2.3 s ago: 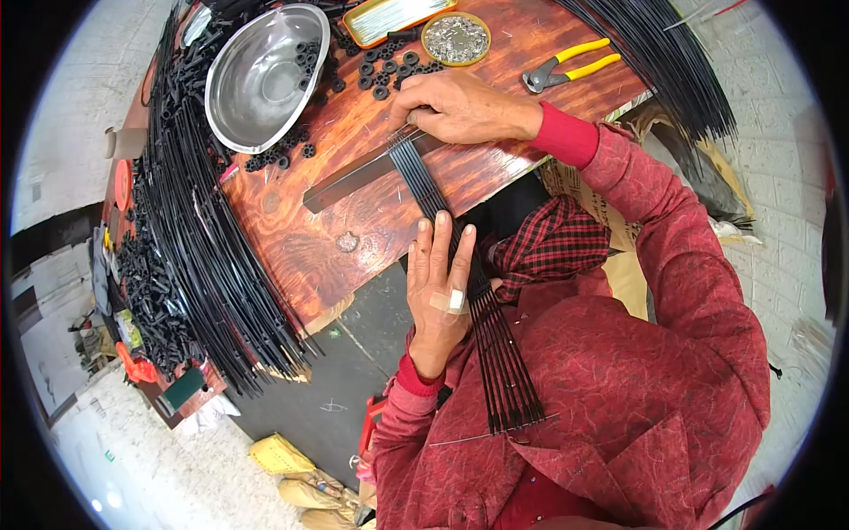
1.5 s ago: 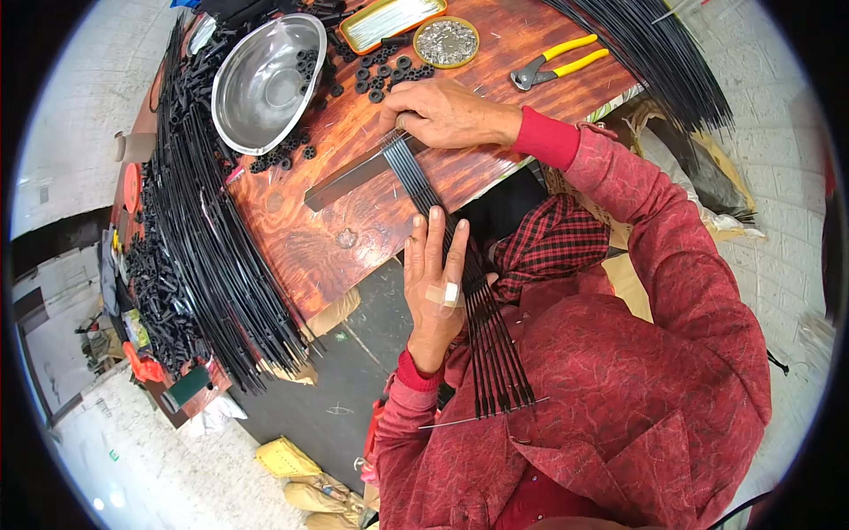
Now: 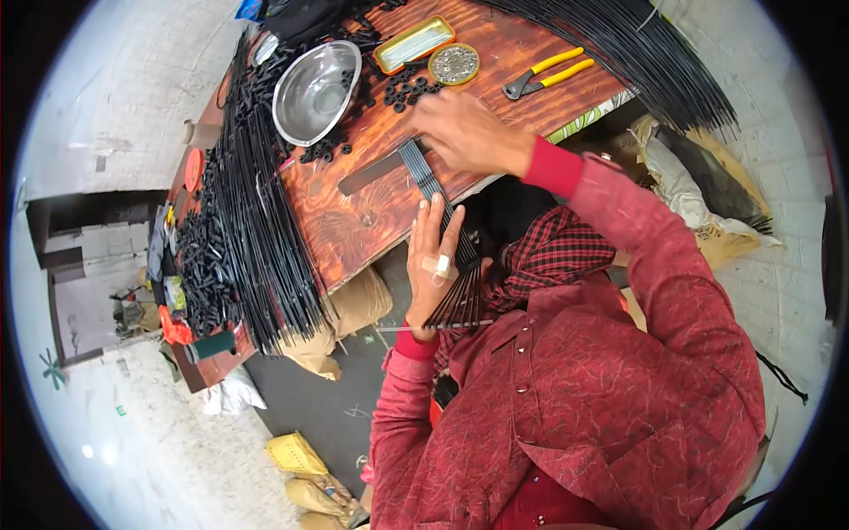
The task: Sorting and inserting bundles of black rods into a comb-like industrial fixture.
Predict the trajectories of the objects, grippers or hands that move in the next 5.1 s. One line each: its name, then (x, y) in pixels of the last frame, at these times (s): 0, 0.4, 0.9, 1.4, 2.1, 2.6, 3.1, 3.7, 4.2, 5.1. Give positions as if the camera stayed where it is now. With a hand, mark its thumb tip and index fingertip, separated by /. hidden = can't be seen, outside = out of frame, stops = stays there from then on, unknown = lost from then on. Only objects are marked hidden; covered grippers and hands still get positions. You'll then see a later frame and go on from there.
bundle of black rods: (458, 238) (447, 221) (447, 224) (446, 224) (451, 216) (448, 215) (452, 204) (443, 210) (444, 208) (463, 218)
left hand: (487, 259)/(462, 207) (478, 248)/(460, 203) (431, 207)/(435, 165) (411, 174)/(418, 124) (344, 157)/(346, 125) (398, 184)/(392, 163) (430, 221)/(429, 181) (497, 242)/(479, 198) (496, 239)/(483, 203) (499, 251)/(498, 234)
right hand: (430, 142)/(421, 139) (463, 297)/(436, 282) (457, 272)/(450, 261) (459, 268)/(452, 257) (464, 258)/(456, 247) (458, 251)/(453, 241) (462, 243)/(454, 232) (455, 256)/(451, 238) (457, 255)/(451, 233) (417, 107)/(413, 106)

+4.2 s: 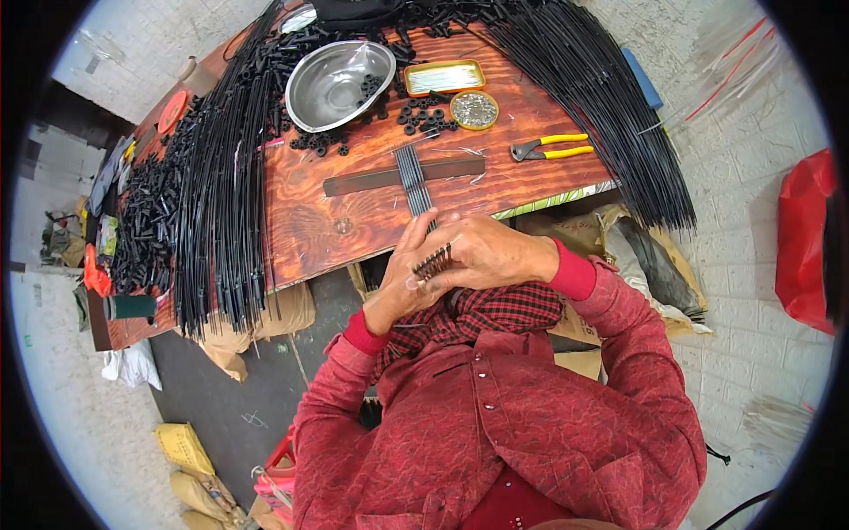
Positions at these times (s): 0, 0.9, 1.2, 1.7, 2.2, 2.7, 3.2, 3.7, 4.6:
bundle of black rods: (428, 238) (434, 253) (433, 255) (434, 258) (429, 248) (431, 249) (432, 249) (428, 238) (428, 238)
left hand: (463, 281)/(462, 244) (462, 293)/(464, 277) (463, 294)/(465, 278) (462, 292)/(465, 274) (456, 286)/(460, 268) (456, 283)/(459, 265) (458, 283)/(460, 261) (458, 281)/(455, 240) (458, 280)/(453, 238)
right hand: (434, 286)/(432, 264) (426, 136)/(421, 135) (415, 140)/(412, 134) (421, 144)/(410, 140) (426, 146)/(407, 140) (419, 144)/(409, 138) (422, 146)/(407, 141) (429, 145)/(406, 142) (433, 146)/(405, 144)

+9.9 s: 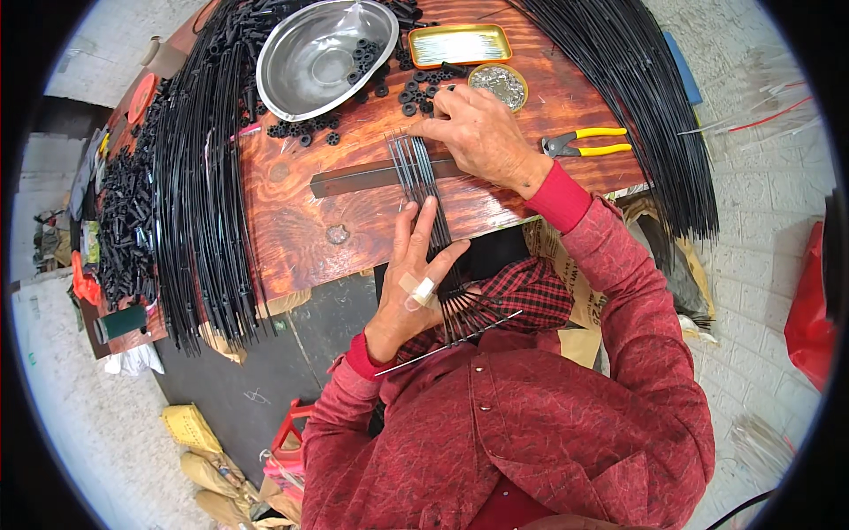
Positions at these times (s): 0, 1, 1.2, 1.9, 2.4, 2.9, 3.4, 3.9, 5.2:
right hand: (440, 130)/(417, 128) (436, 129)/(420, 123) (433, 130)/(419, 122) (443, 122)/(434, 116) (437, 126)/(427, 119) (443, 124)/(417, 121) (443, 123)/(417, 120) (441, 123)/(420, 122) (443, 126)/(425, 116)

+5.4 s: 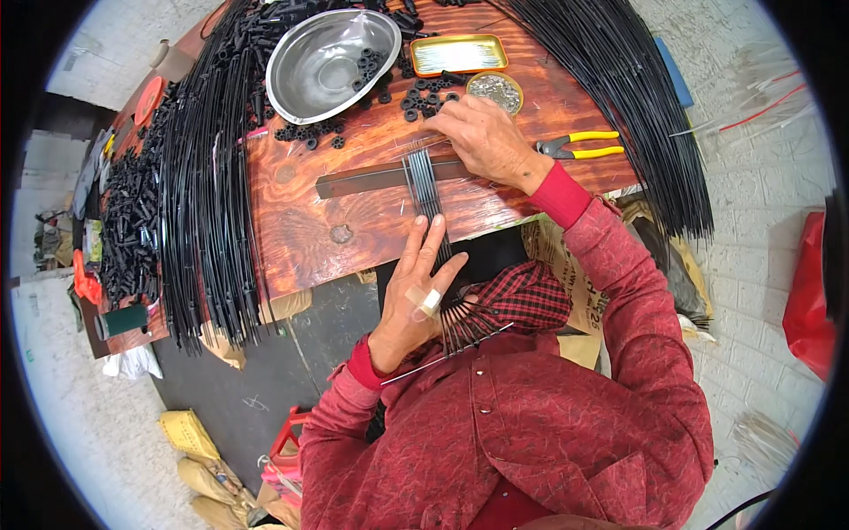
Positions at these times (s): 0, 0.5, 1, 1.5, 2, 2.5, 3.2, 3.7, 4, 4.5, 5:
bundle of black rods: (442, 253) (445, 262) (445, 265) (444, 263) (447, 282) (436, 271) (426, 235) stops
left hand: (471, 297)/(464, 259) (474, 304)/(467, 266) (476, 307)/(466, 271) (469, 304)/(464, 269) (467, 301)/(469, 268) (470, 299)/(458, 254) (459, 271)/(443, 229) (459, 274)/(445, 242) stops
right hand: (452, 133)/(429, 124) (465, 139)/(444, 134) (454, 142)/(438, 139) (480, 220)/(457, 202) (448, 341)/(449, 298) (449, 322)/(435, 295) (436, 273)/(431, 241) (450, 254)/(446, 233) (454, 240)/(454, 232) stops

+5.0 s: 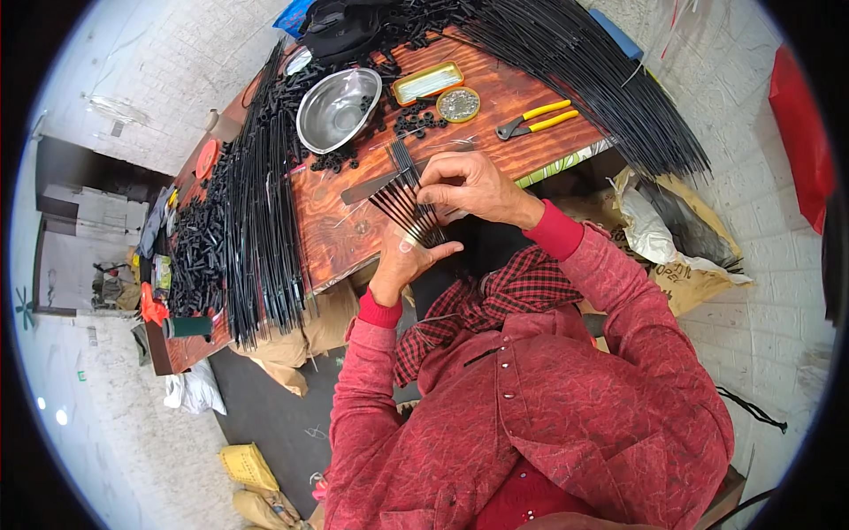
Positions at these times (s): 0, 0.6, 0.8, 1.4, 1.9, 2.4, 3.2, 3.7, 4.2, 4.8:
bundle of black rods: (413, 213) (412, 213) (412, 212) (409, 213) (405, 212) (402, 207) (400, 201) (403, 198) (403, 196) (401, 190)
right hand: (424, 198)/(426, 194) (424, 199)/(426, 193) (424, 199)/(426, 193) (422, 203)/(422, 191) (415, 211)/(420, 193) (400, 223)/(394, 207) (400, 218)/(394, 216) (401, 213)/(395, 212) (400, 210)/(397, 211) (397, 203)/(393, 202)

